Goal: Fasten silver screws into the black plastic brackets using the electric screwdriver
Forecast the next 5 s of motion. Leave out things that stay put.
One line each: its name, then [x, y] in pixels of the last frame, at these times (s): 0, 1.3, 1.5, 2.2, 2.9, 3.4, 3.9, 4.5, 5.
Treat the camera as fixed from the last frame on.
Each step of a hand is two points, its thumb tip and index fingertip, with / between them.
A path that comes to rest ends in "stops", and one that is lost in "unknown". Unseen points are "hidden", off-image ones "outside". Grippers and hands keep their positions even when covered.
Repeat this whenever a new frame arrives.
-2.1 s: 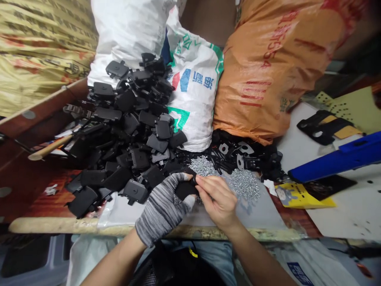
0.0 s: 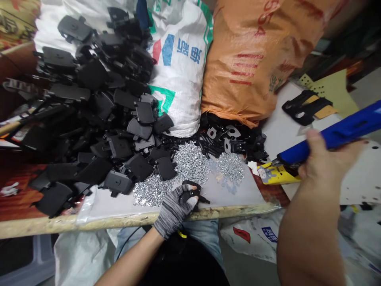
blue electric screwdriver: [330, 137] [238, 169] [262, 151] [326, 136] stops
black plastic bracket: [192, 193] [186, 194] [190, 190] [201, 220] [174, 209] [200, 210] [202, 207] [213, 194] [254, 195]
left hand: [196, 197]/[196, 189] [193, 194]/[192, 187] [194, 192]/[184, 176] [166, 204]/[152, 176] [151, 199]/[156, 179] [153, 193]/[155, 178] [168, 187]/[170, 173] [192, 184]/[194, 158] [226, 164]/[223, 152]
right hand: [307, 134]/[332, 127] [197, 179]/[201, 168] [223, 157]/[227, 146] [175, 205]/[177, 185] [153, 199]/[151, 187] [178, 185]/[175, 180] [180, 181]/[181, 178] [194, 179]/[197, 159] [234, 164]/[239, 153]

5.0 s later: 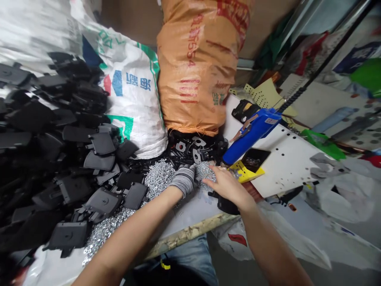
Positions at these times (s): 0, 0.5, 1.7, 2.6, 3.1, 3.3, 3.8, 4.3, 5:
black plastic bracket: [227, 204] [225, 191] [223, 227] [205, 202] [210, 195] [202, 182] [216, 216] [191, 243] [181, 247]
black plastic mounting plate: hidden hidden hidden hidden hidden hidden [179, 185] [179, 243] [174, 228]
left hand: [199, 178]/[195, 166] [200, 175]/[197, 164] [186, 212]/[184, 200] [159, 194]/[164, 189] [156, 197]/[162, 191] [166, 208]/[172, 201] [170, 201]/[163, 178] [192, 248]/[194, 241] [177, 236]/[178, 236]
right hand: [205, 177]/[207, 165] [202, 181]/[204, 162] [202, 203]/[198, 199] [183, 193]/[181, 194] [202, 160]/[198, 158] [190, 160]/[193, 156] [189, 178]/[189, 183] [181, 201]/[179, 204] [178, 214]/[174, 214]

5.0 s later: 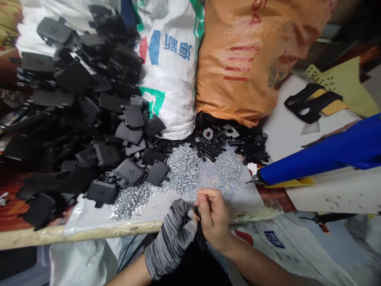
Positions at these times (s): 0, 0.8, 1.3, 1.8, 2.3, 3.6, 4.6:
black plastic bracket: [199, 230] [184, 198] [180, 197] [179, 197] [175, 223] [136, 203] [164, 207]
black plastic mounting plate: [195, 211] [190, 198] [192, 195] [194, 191] [194, 234] [148, 198] hidden
left hand: [196, 219]/[196, 219] [176, 196]/[177, 196] [187, 200]/[183, 189] [185, 201]/[181, 189] [181, 229]/[183, 208] [140, 205]/[141, 192] [174, 214]/[173, 198]
right hand: [199, 199]/[195, 198] [204, 183]/[202, 184] [192, 193]/[185, 195] [189, 194]/[189, 199] [180, 219]/[175, 215] [167, 195]/[164, 197] [180, 207]/[177, 208]

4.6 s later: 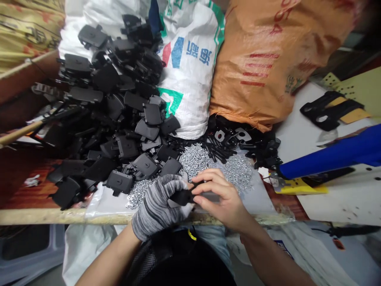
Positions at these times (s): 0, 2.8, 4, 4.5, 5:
blue electric screwdriver: [336, 155] [326, 137] [353, 142] stops
black plastic bracket: [182, 196] [159, 217] hidden hidden hidden
black plastic bracket: hidden hidden hidden [154, 108] [194, 166]
left hand: [189, 203]/[190, 188] [156, 214]/[158, 202] [152, 127]/[150, 115] [148, 117]/[157, 110] [190, 173]/[184, 159]
right hand: [196, 197]/[194, 197] [301, 129]/[315, 117] [288, 159]/outside [220, 158]/[216, 155] [209, 174]/[205, 168]

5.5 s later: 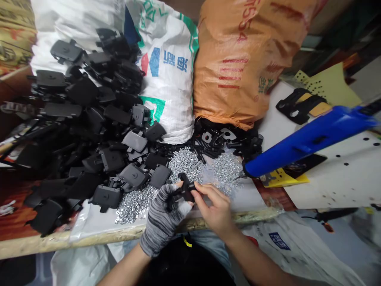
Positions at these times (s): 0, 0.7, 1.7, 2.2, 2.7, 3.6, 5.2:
blue electric screwdriver: [310, 139] [310, 139] [310, 139] [310, 139] [291, 149] [249, 171] [277, 144]
black plastic bracket: [180, 193] [189, 202] [194, 200] [194, 199] [195, 198] [194, 197] [198, 192]
left hand: [189, 202]/[180, 186] [192, 205]/[192, 200] [200, 205]/[202, 198] [201, 206]/[199, 197] [199, 204]/[198, 197] [199, 203]/[196, 197] [193, 196]/[192, 180]
right hand: [197, 192]/[191, 187] [220, 186]/[216, 187] [207, 197]/[203, 194] [205, 202]/[195, 180] unknown

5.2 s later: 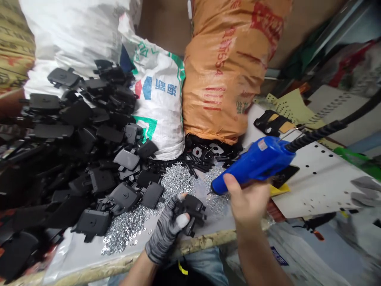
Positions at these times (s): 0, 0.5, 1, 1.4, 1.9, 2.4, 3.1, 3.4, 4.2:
blue electric screwdriver: [253, 164] [270, 164] stops
black plastic bracket: [193, 211] [196, 214] [199, 218] [221, 235] [202, 254] [182, 219] [181, 221] [177, 224] [126, 211]
black plastic mounting plate: hidden [200, 149] [181, 179] [199, 211] [195, 231] [196, 218] [194, 213] [192, 218] [146, 205]
left hand: [188, 216]/[186, 198] [190, 194]/[188, 184] [173, 174]/[171, 168] [198, 216]/[201, 203] [189, 229]/[191, 230] [183, 225]/[179, 215] [187, 227]/[180, 207] [184, 232]/[184, 206] [129, 211]/[125, 202]
right hand: [224, 183]/[245, 170] [200, 143]/[202, 141] [181, 200]/[176, 197] [198, 201]/[186, 192] [196, 215]/[185, 209] [204, 184]/[201, 184] [185, 225]/[176, 207] [183, 223]/[176, 212] [160, 222]/[158, 223]

